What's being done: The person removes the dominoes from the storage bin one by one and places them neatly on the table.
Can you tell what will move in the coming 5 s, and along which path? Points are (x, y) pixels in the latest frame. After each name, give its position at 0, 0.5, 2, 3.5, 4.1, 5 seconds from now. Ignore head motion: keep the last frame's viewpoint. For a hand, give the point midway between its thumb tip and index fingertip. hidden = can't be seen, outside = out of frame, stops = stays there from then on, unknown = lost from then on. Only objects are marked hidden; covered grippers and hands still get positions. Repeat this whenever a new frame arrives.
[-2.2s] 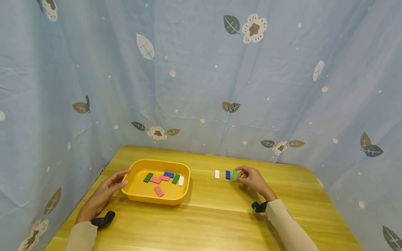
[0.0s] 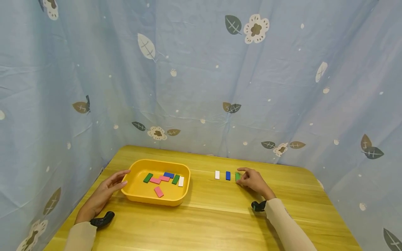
pink domino: (159, 192) (159, 192) (159, 192) (158, 191) (156, 189) (155, 184)
right hand: (235, 175) (227, 169) (178, 173) (156, 192) (155, 191) (153, 185)

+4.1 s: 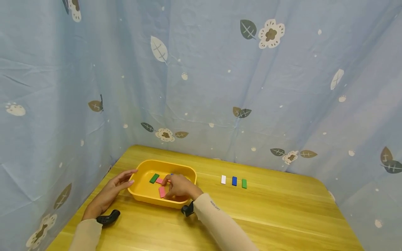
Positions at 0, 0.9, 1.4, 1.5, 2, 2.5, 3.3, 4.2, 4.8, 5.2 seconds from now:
pink domino: (162, 192) (161, 187) (170, 181) (172, 180) (187, 175) (206, 172) (231, 181) (253, 186) stops
right hand: (161, 193) (160, 187) (168, 182) (170, 181) (185, 176) (204, 174) (230, 183) (252, 187) stops

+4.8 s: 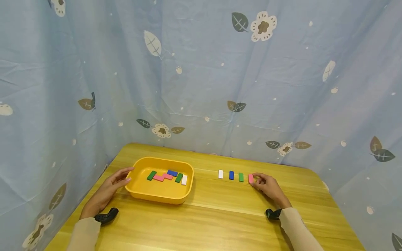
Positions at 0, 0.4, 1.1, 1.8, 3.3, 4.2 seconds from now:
white domino: (184, 180) (184, 180) (184, 180) (184, 180) hidden (170, 177)
right hand: (251, 179) (250, 179) (244, 172) (217, 168) (166, 175) (161, 177)

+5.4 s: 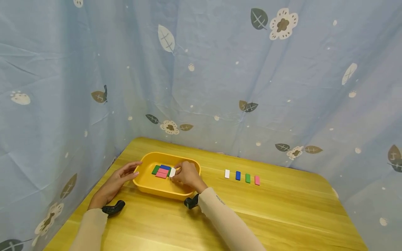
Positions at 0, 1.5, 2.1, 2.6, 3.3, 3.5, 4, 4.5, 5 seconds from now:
white domino: (173, 172) (204, 165) (224, 167) (244, 171) (262, 177) (265, 178) (268, 182) stops
right hand: (170, 174) (201, 166) (221, 168) (240, 171) (258, 178) (262, 179) (265, 182) stops

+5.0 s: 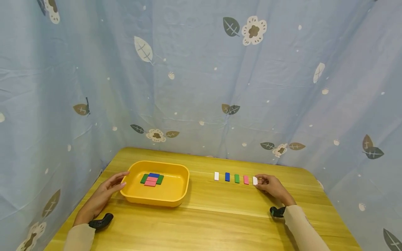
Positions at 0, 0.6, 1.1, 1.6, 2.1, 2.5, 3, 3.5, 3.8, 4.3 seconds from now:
right hand: (254, 181) (254, 175) (239, 170) (220, 166) (199, 167) (184, 169) (168, 169) (157, 170) (155, 173) (151, 171)

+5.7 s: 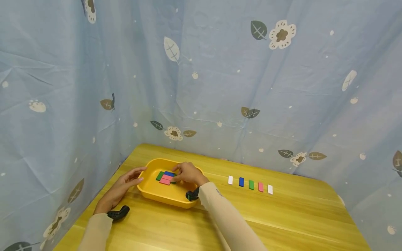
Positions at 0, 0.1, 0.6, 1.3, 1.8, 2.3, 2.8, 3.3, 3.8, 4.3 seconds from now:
green domino: (174, 180) (175, 179) (176, 178) (175, 179) (178, 170) (187, 168) (205, 171) (218, 174) (228, 181) (234, 189)
right hand: (169, 176) (169, 177) (170, 179) (171, 181) (175, 172) (184, 170) (202, 172) (215, 176) (225, 182) (232, 190)

